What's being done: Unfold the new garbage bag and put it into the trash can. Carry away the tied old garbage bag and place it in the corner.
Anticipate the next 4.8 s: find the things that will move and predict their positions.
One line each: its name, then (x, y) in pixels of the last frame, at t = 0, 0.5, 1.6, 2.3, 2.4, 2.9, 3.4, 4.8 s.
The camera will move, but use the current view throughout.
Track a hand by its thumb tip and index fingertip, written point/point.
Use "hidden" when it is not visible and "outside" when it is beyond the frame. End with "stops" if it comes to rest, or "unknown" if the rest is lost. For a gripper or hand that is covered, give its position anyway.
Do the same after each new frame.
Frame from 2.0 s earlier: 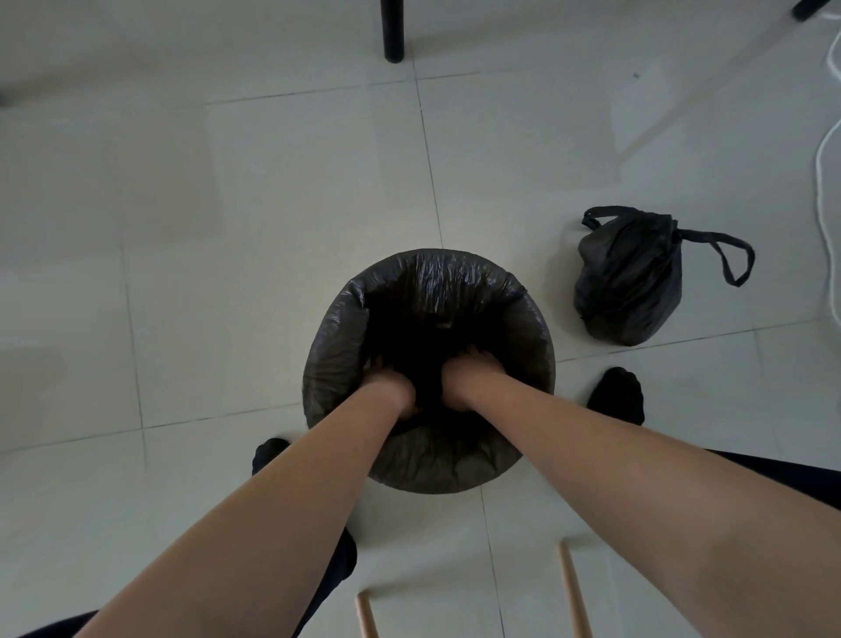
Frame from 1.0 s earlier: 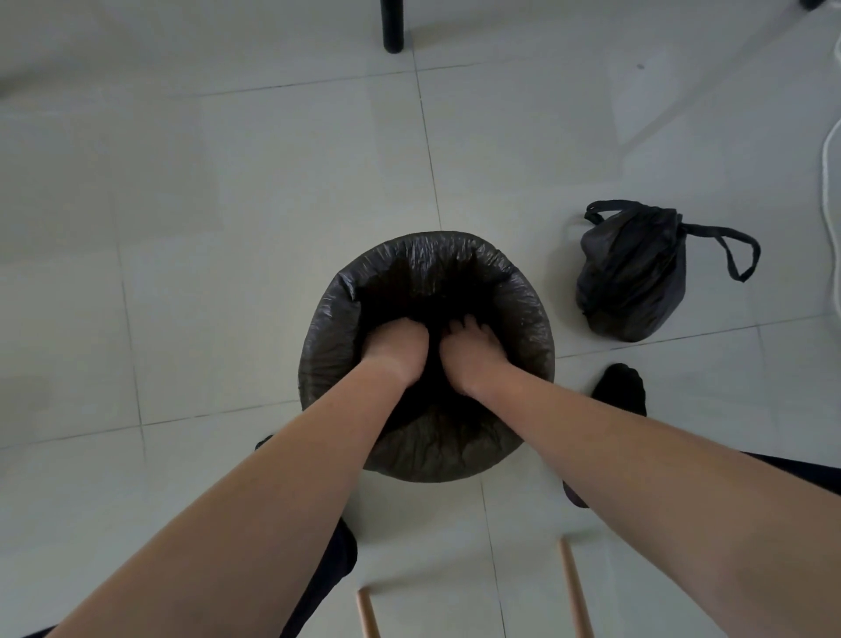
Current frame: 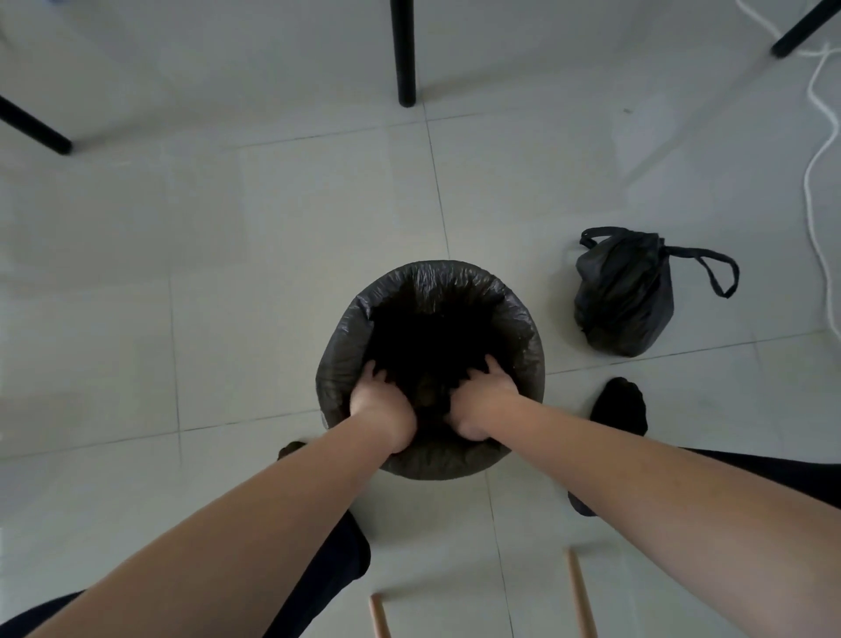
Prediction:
round trash can: (431, 370) (431, 370) (431, 370) (431, 370) (431, 370) (439, 374) (441, 354) (422, 345)
new black garbage bag liner: (431, 366) (430, 375) (433, 378) (436, 379) (436, 379) (439, 374) (441, 353) (407, 329)
left hand: (410, 411)/(402, 387) (328, 356)/(326, 333) (301, 352)/(321, 349) (335, 356)/(346, 356) (301, 341)/(312, 342) (359, 324)/(367, 327) (344, 391)/(358, 383) (595, 254)/(605, 233)
right hand: (456, 411)/(452, 388) (514, 334)/(502, 315) (528, 334)/(525, 336) (520, 304)/(497, 330) (535, 301)/(511, 323) (499, 332)/(508, 313) (547, 374)/(527, 374) (722, 292)/(727, 272)

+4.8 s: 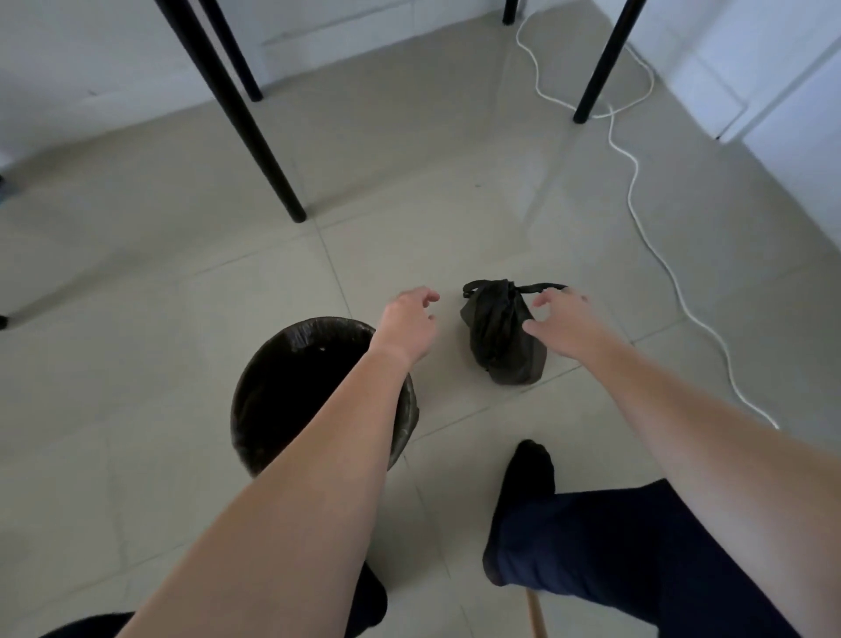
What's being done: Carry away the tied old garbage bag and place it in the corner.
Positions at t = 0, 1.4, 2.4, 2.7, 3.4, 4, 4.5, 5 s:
tied black garbage bag: (503, 332) (506, 347) (373, 456) (320, 433) (126, 258) hidden hidden hidden
left hand: (428, 316)/(436, 296) (488, 311)/(488, 308) (321, 447)/(302, 430) (250, 411)/(247, 400) outside unknown
right hand: (533, 321)/(539, 302) (535, 319)/(537, 329) (401, 396)/(421, 402) (342, 371)/(364, 387) (133, 147)/(85, 165) unknown

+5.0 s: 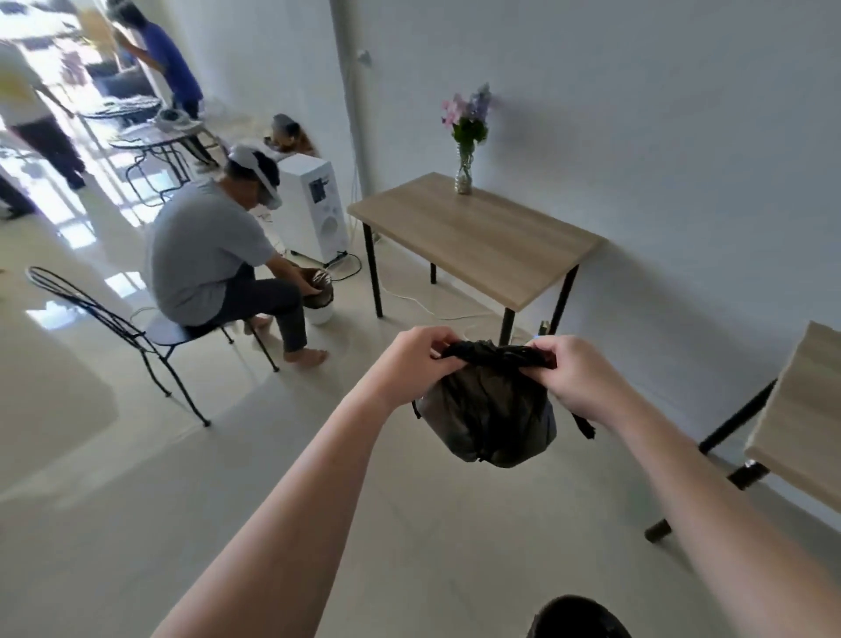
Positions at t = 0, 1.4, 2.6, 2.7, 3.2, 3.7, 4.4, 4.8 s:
tied black garbage bag: (488, 403) outside outside hidden hidden hidden hidden hidden
left hand: (460, 361)/(465, 354) outside unknown
right hand: (519, 369)/(521, 375) outside outside unknown

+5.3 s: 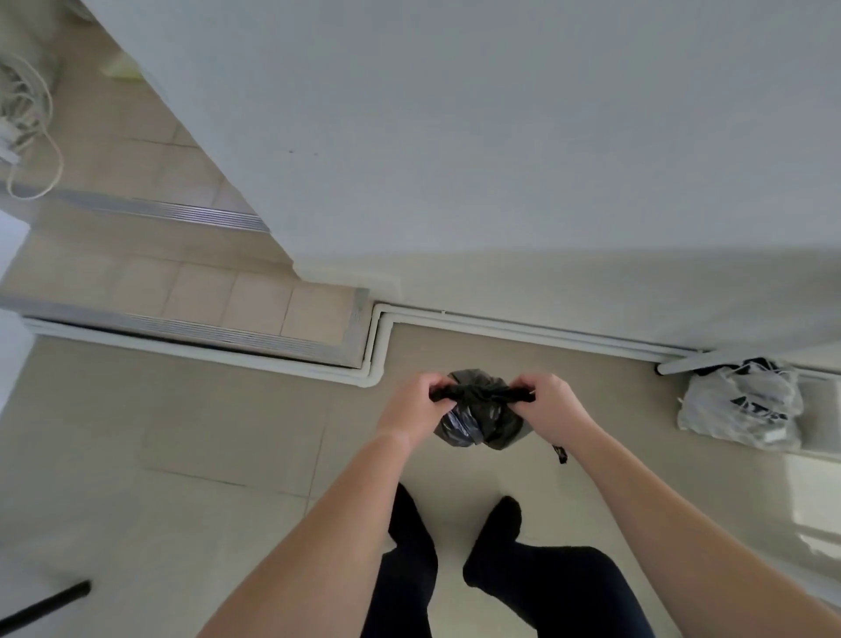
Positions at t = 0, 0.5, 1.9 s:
tied black garbage bag: (481, 410) (466, 372) (465, 360)
left hand: (452, 403)/(459, 394) (446, 367)/(450, 362) (447, 353)/(448, 346)
right hand: (517, 406)/(506, 402) (487, 367)/(481, 364) (485, 363)/(482, 349)

